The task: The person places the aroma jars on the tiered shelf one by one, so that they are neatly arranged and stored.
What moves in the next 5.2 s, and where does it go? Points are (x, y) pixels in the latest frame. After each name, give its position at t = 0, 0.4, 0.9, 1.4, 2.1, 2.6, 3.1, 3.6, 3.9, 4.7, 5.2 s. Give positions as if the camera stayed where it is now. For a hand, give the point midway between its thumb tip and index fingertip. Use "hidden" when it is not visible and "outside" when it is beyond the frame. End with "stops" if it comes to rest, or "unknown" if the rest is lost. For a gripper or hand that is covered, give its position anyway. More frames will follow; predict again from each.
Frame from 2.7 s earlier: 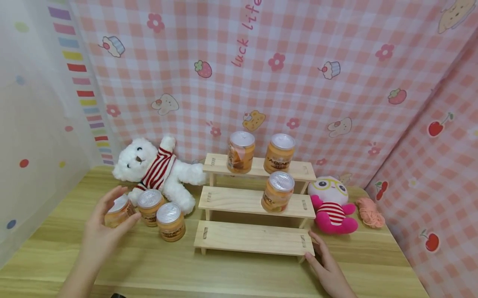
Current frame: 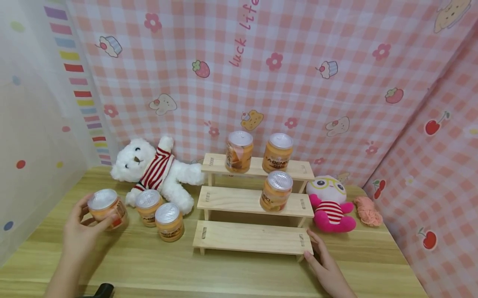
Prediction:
orange aroma jar with silver lid: (108, 209) (108, 201) (120, 192) (150, 187) (200, 185) (221, 185) (232, 186) (236, 188) stops
left hand: (110, 201) (110, 195) (123, 187) (149, 181) (199, 179) (219, 179) (231, 179) (235, 181) (236, 181) (218, 183) (183, 185)

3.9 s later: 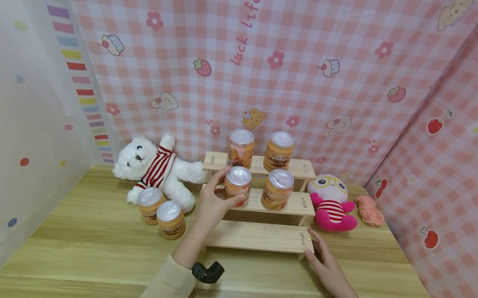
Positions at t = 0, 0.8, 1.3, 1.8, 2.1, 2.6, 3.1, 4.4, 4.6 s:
orange aroma jar with silver lid: (152, 205) (152, 205) (152, 205) (152, 205) (152, 205) (152, 205) (152, 205) (142, 201) (139, 197)
left hand: (237, 180) (219, 181) (185, 184) (157, 188) (149, 190) (150, 196) (152, 198) (143, 193) (140, 189)

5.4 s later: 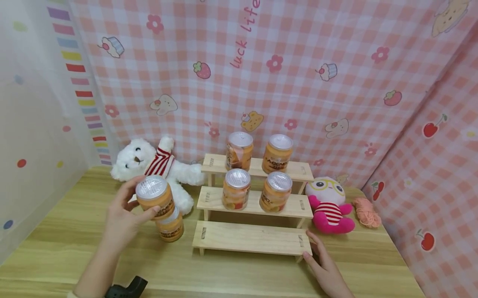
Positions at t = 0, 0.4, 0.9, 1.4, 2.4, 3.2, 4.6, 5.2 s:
orange aroma jar with silver lid: (156, 197) (182, 208) (217, 220) (242, 224) (275, 231) stops
left hand: (156, 190) (182, 202) (217, 213) (242, 218) (274, 224) (273, 223) (203, 219) (171, 211)

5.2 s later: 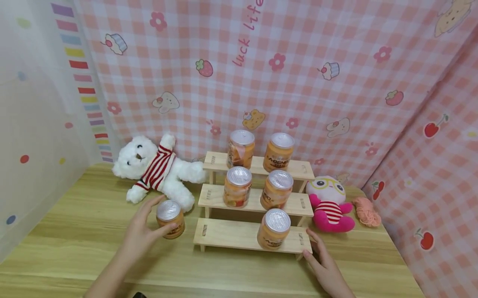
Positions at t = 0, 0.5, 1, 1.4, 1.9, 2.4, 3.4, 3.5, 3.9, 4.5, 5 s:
orange aroma jar with silver lid: (170, 219) (171, 220) (171, 220) (171, 220) (170, 218) (174, 215) (213, 220) (217, 222) (227, 224) (235, 227) (235, 227)
left hand: (172, 208) (172, 209) (173, 211) (173, 210) (173, 209) (177, 207) (215, 212) (218, 212) (229, 215) (237, 219) (237, 219)

